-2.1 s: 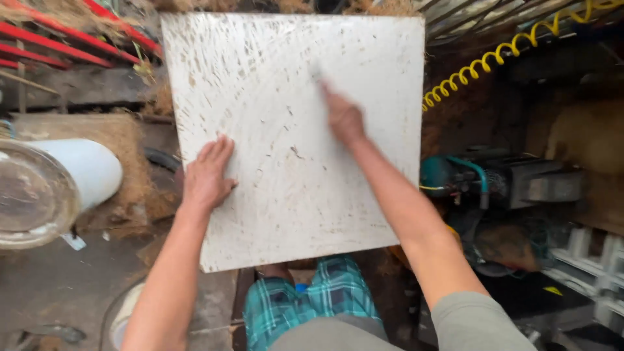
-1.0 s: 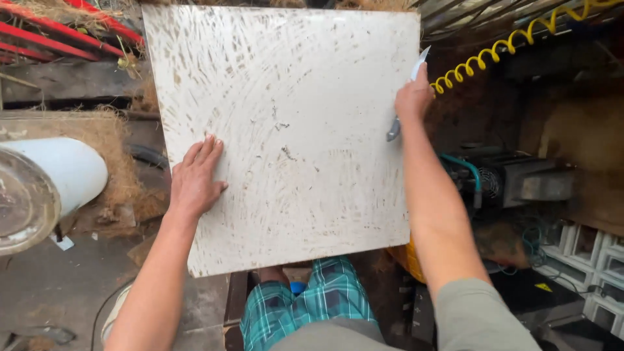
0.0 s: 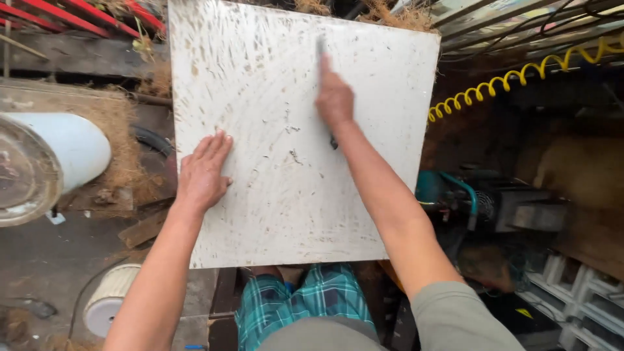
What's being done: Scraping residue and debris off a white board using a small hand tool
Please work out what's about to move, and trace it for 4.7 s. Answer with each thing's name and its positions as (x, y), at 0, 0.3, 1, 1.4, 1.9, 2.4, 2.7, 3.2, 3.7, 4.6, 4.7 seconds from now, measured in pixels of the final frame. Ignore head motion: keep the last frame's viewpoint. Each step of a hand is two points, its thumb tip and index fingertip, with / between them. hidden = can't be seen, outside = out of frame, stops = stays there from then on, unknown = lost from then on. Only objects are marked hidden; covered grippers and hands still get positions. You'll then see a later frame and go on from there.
black-handled knife: (327, 90) (391, 92) (292, 114) (344, 174) (349, 143) (330, 97) (322, 129) (335, 154) (380, 159) (393, 177) (393, 176)
left hand: (230, 184)/(233, 142) (232, 185)/(232, 145) (233, 187)/(235, 147) (243, 166)/(242, 139) (277, 202)/(272, 187) (293, 196)/(286, 183) (282, 199)/(273, 190) (309, 171)/(297, 157) (310, 164)/(309, 167) (309, 143)/(307, 145) (309, 157)/(307, 156)
right hand: (333, 89)/(328, 69) (387, 82)/(390, 73) (301, 121)/(285, 96) (341, 167)/(344, 146) (340, 140)/(339, 138) (328, 96)/(312, 89) (312, 131)/(301, 129) (335, 154)/(324, 145) (379, 158)/(377, 143) (395, 176)/(393, 165) (394, 176)/(393, 165)

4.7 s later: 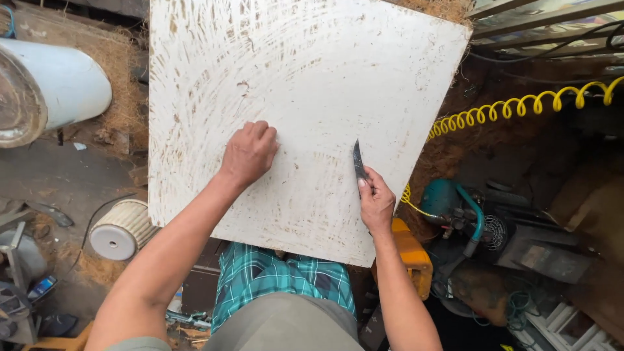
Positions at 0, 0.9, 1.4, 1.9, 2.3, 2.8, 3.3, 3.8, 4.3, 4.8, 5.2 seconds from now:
black-handled knife: (363, 181) (364, 182) (365, 185) (364, 184) (386, 193) (355, 235) (384, 210) (294, 186) (345, 201) (363, 225) (262, 184)
left hand: (270, 141)/(268, 139) (281, 79)/(279, 75) unknown
right hand: (363, 182)/(366, 169) (362, 183)/(366, 170) (365, 185)/(367, 174) (366, 184)/(367, 172) (389, 190)/(394, 174) (359, 236)/(362, 220) (385, 208)/(400, 194) (296, 185)/(295, 162) (349, 194)/(363, 180) (369, 215)/(384, 205) (269, 184)/(263, 162)

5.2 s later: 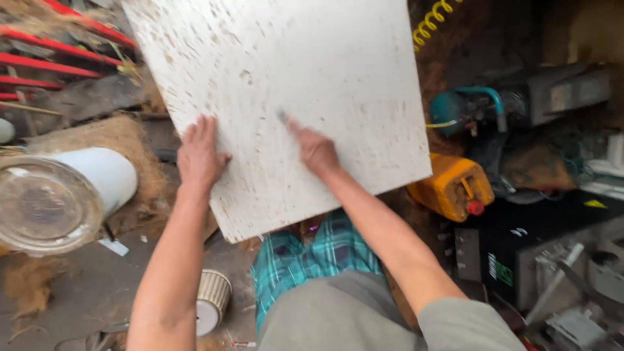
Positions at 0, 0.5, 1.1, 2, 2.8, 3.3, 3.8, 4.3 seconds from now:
black-handled knife: (308, 144) (304, 154) (291, 164) (393, 108) (281, 148) (306, 35) (345, 5) (349, 10)
right hand: (314, 141)/(299, 125) (309, 150)/(296, 131) (291, 156)/(275, 140) (388, 99)/(393, 76) (285, 140)/(264, 125) (318, 46)/(306, 11) outside outside

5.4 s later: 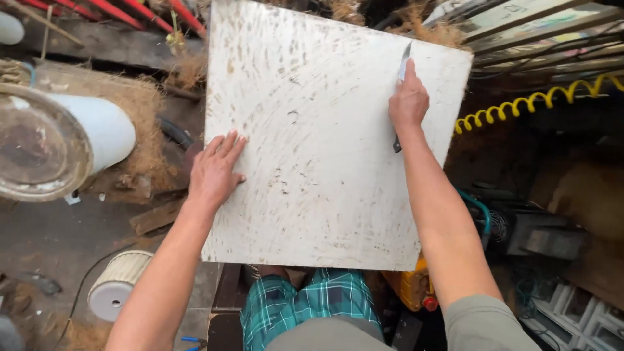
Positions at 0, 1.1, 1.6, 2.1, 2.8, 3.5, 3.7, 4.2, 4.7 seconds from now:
black-handled knife: (402, 96) (422, 111) (403, 115) (374, 129) (410, 160) (319, 175) (380, 167) (370, 176) (353, 181)
right hand: (397, 87)/(402, 62) (422, 98)/(427, 78) (400, 110)/(401, 93) (376, 127)/(372, 110) (400, 153)/(406, 135) (327, 173)/(318, 151) (378, 162)/(373, 144) (371, 174)/(366, 155) (352, 180)/(343, 161)

